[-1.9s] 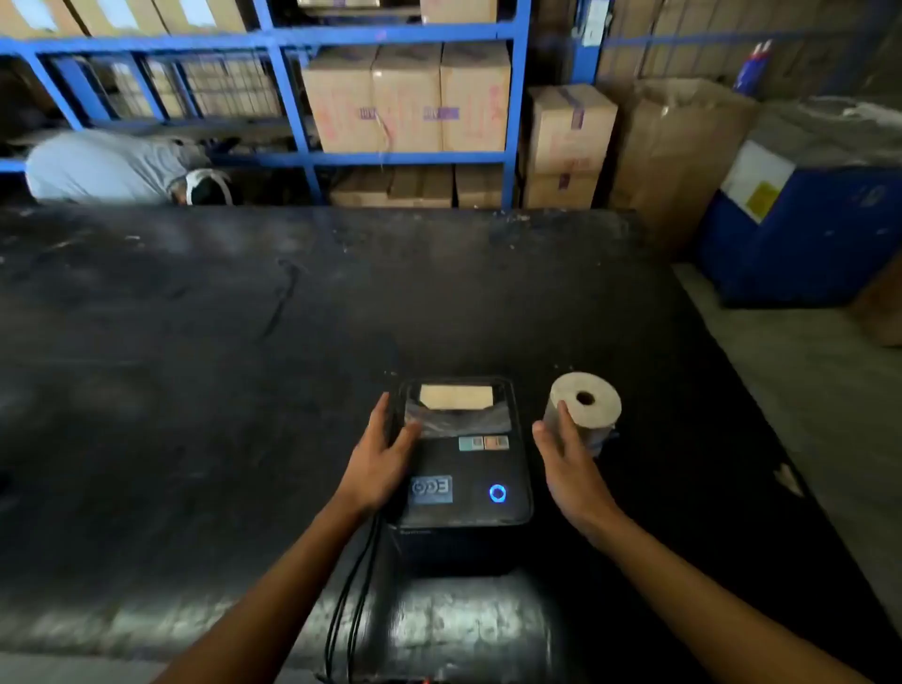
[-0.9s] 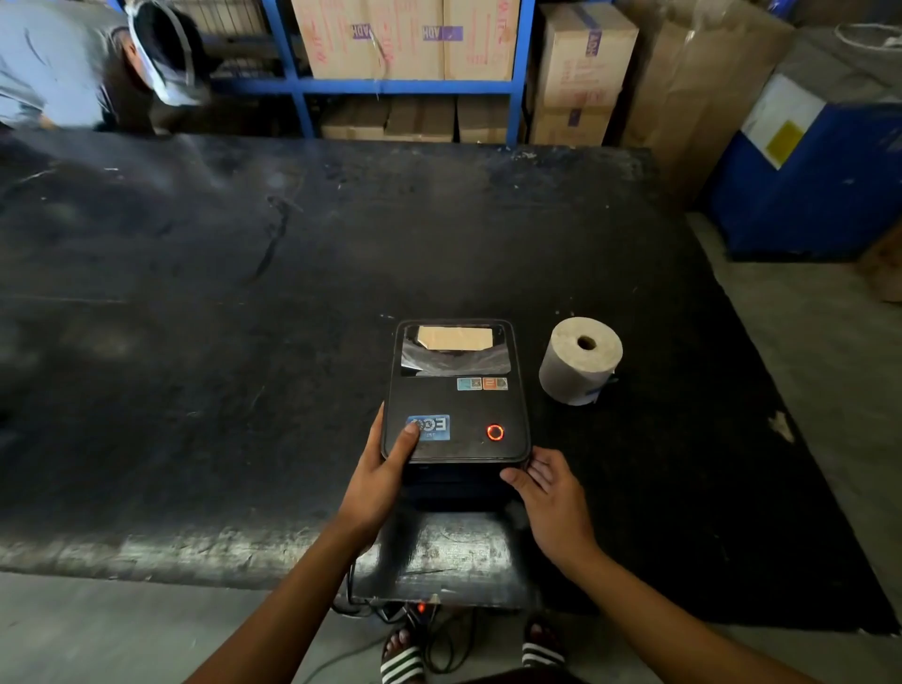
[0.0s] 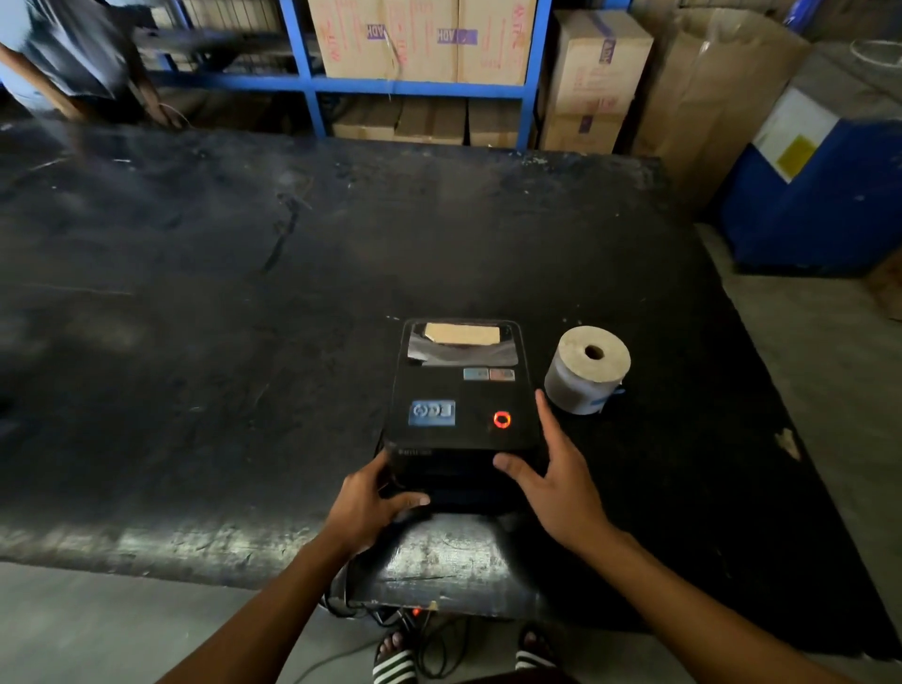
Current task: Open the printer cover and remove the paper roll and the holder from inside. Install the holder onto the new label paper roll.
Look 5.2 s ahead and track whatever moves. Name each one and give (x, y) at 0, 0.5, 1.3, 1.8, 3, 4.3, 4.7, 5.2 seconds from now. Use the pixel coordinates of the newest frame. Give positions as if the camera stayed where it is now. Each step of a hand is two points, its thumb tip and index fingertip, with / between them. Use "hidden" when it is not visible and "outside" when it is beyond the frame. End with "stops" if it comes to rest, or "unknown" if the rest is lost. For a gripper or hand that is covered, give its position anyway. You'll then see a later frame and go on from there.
black printer cover: (462, 388) (462, 278) (464, 266) stops
brown cardboard core: hidden (461, 380) (461, 380) (464, 361) (674, 411) (615, 470) (618, 500) (617, 502)
black holder spindle: hidden (461, 380) (461, 380) (464, 361) (666, 409) (677, 453) (679, 460) (648, 425)
black holder end disc: hidden hidden hidden (509, 362) (706, 435) (708, 489) (710, 494) (701, 475)
black holder end disc: hidden hidden hidden (420, 362) (566, 506) hidden hidden hidden
left hand: (426, 505)/(416, 462) (428, 496)/(391, 431) (402, 403)/(397, 360) (429, 372)/(426, 344) (607, 493)/(580, 463) (606, 431)/(596, 449) (622, 464)/(587, 460) (639, 417)/(634, 414)
right hand: (493, 454)/(537, 386) (531, 253)/(530, 260) (497, 401)/(505, 362) (496, 369)/(498, 349) (706, 409)/(688, 409) (709, 464)/(705, 466) (710, 467)/(705, 470) (718, 438)/(690, 443)

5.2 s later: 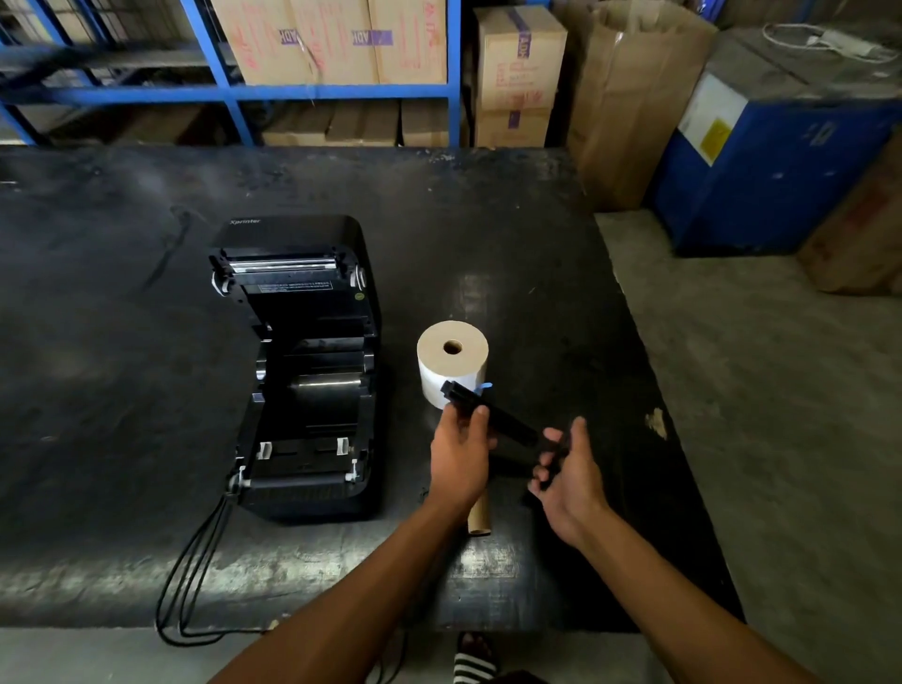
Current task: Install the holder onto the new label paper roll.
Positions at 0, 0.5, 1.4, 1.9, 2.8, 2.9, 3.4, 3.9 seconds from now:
white label paper roll: (452, 362) (452, 362) (452, 362) (456, 363) (417, 339) (408, 339) (385, 343) (402, 376)
black holder spindle: (496, 417) (519, 507) (499, 497) stops
black holder end disc: (551, 464) (571, 477) hidden hidden hidden hidden hidden hidden
blue tape strip: (483, 386) (483, 386) (483, 386) (470, 394) (436, 349) (424, 350) (429, 403) (536, 546)
left hand: (480, 410)/(482, 407) (518, 472)/(504, 414) (501, 387)/(469, 340) (486, 373)/(454, 324) (404, 323)/(400, 308) (393, 321)/(390, 305) (362, 325)/(368, 322) (375, 357)/(388, 360)
right hand: (567, 424)/(543, 432) (560, 478)/(566, 459) (523, 436)/(525, 410) (494, 403)/(500, 383) (444, 336)/(429, 310) (430, 335)/(421, 322) (443, 387)/(434, 381) (534, 532)/(536, 541)

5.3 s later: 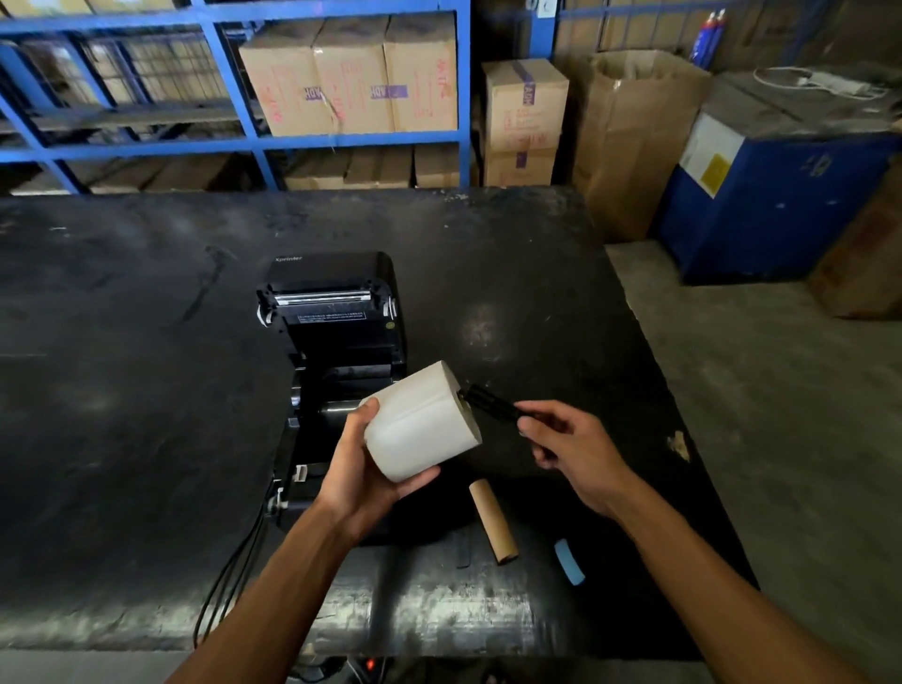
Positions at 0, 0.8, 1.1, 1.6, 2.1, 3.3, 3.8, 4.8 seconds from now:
white label paper roll: (420, 422) (445, 442) (452, 442) (435, 432) (429, 434) (469, 416) (524, 408) (528, 431)
black holder spindle: (507, 410) (462, 440) (457, 441) (440, 431) (436, 432) hidden (524, 409) (528, 432)
black holder end disc: hidden hidden hidden (588, 507) (527, 415) (520, 410) hidden hidden
black holder end disc: (459, 535) (459, 535) (459, 535) (459, 535) (459, 535) (459, 535) (448, 522) (456, 440)
left hand: (380, 405)/(406, 403) (411, 423)/(435, 426) (418, 424)/(435, 427) (399, 419)/(418, 416) (397, 422)/(416, 418) (447, 400)/(452, 386) (448, 452)/(437, 443) (471, 460)/(450, 439)
right hand: (520, 426)/(513, 405) (503, 423)/(494, 400) (550, 408)/(539, 395) (569, 517)/(584, 479) (534, 426)/(522, 409) (518, 397)/(502, 394) (569, 401)/(554, 398) (569, 428)/(552, 429)

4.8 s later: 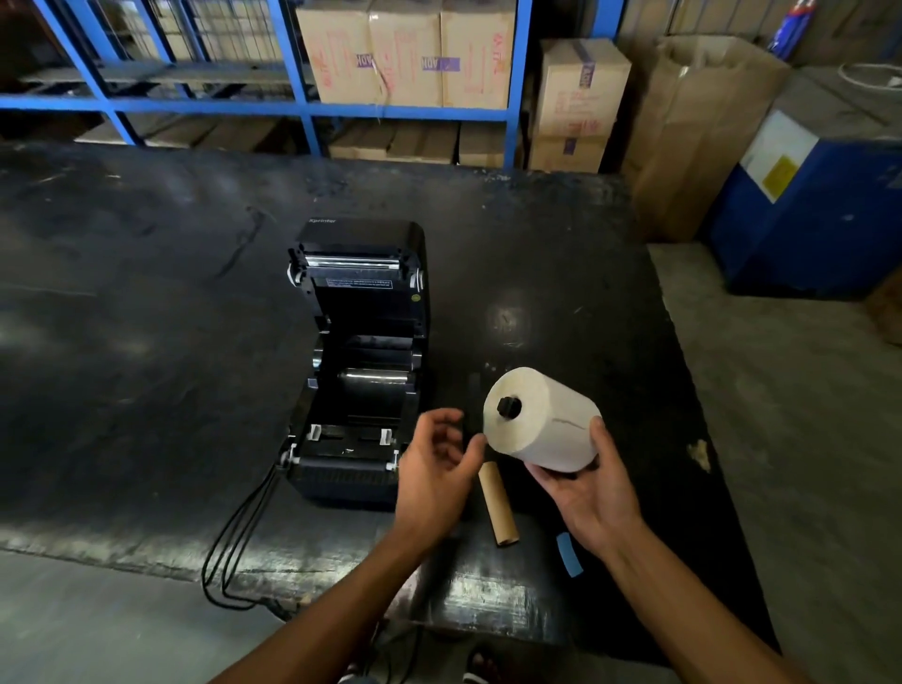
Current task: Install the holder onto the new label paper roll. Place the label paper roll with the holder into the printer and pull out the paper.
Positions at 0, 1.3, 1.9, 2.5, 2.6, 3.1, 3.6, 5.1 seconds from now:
white label paper roll: (543, 419) (494, 406) (371, 345) (358, 374) (358, 373) (359, 375) stops
black holder end disc: (469, 420) (439, 396) (299, 347) (294, 365) (295, 364) (300, 363) hidden hidden
left hand: (481, 440)/(463, 417) (467, 376)/(451, 396) (341, 356)/(343, 331) (328, 386)/(320, 355) (328, 386)/(319, 354) (325, 384)/(325, 354) (323, 383)/(321, 371) (317, 407)/(318, 405)
right hand: (586, 421)/(567, 421) (525, 396)/(525, 392) (398, 353)/(408, 328) (378, 401)/(395, 375) (378, 400)/(395, 375) (378, 397)/(395, 377) (374, 392)/(396, 382) (378, 408)/(381, 409)

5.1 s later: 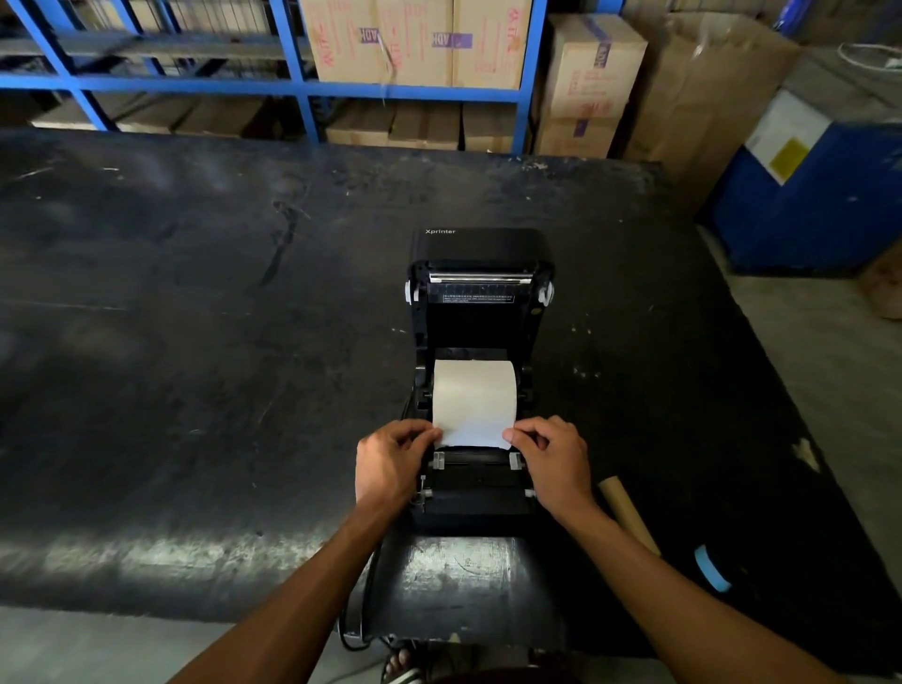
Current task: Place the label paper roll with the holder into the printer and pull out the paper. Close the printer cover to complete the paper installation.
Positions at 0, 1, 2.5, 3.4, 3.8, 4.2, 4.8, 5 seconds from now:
left hand: (439, 434)/(436, 431) (448, 441)/(439, 444) (445, 444)/(434, 447) (449, 530)/(467, 519) (452, 565)/(467, 563) (430, 494)/(429, 453) (417, 485)/(406, 452) (418, 488)/(406, 454)
right hand: (506, 431)/(507, 432) (494, 442)/(506, 452) (486, 486)/(488, 455) (489, 525)/(487, 532) (492, 575)/(490, 578) (496, 572)/(493, 585) (567, 239)/(559, 273) (538, 233)/(538, 267)

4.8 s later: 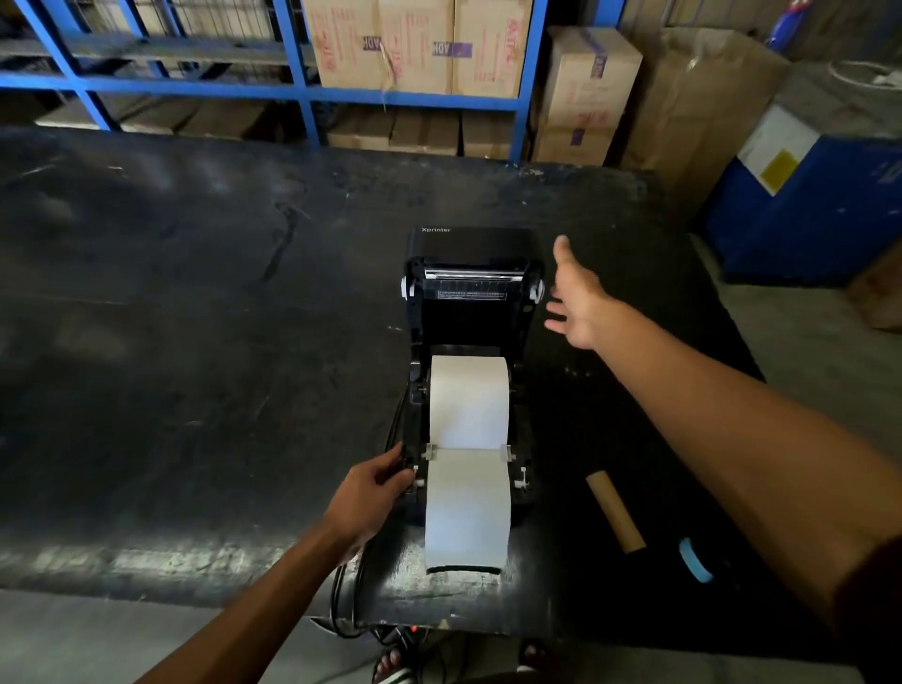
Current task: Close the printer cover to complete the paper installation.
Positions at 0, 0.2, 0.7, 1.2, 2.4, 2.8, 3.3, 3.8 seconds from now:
black printer cover: (474, 279) (472, 279) (472, 344) (472, 400) (470, 409) stops
left hand: (410, 474)/(400, 443) (411, 477)/(400, 445) (398, 440)/(421, 456) (381, 422)/(432, 448) (411, 458)/(418, 463) (412, 453)/(426, 457) (408, 460)/(426, 460) (407, 459)/(423, 456)
right hand: (557, 239)/(550, 272) (530, 233)/(530, 266) (549, 328)/(540, 328) (544, 433)/(543, 401) (524, 475)/(519, 440) stops

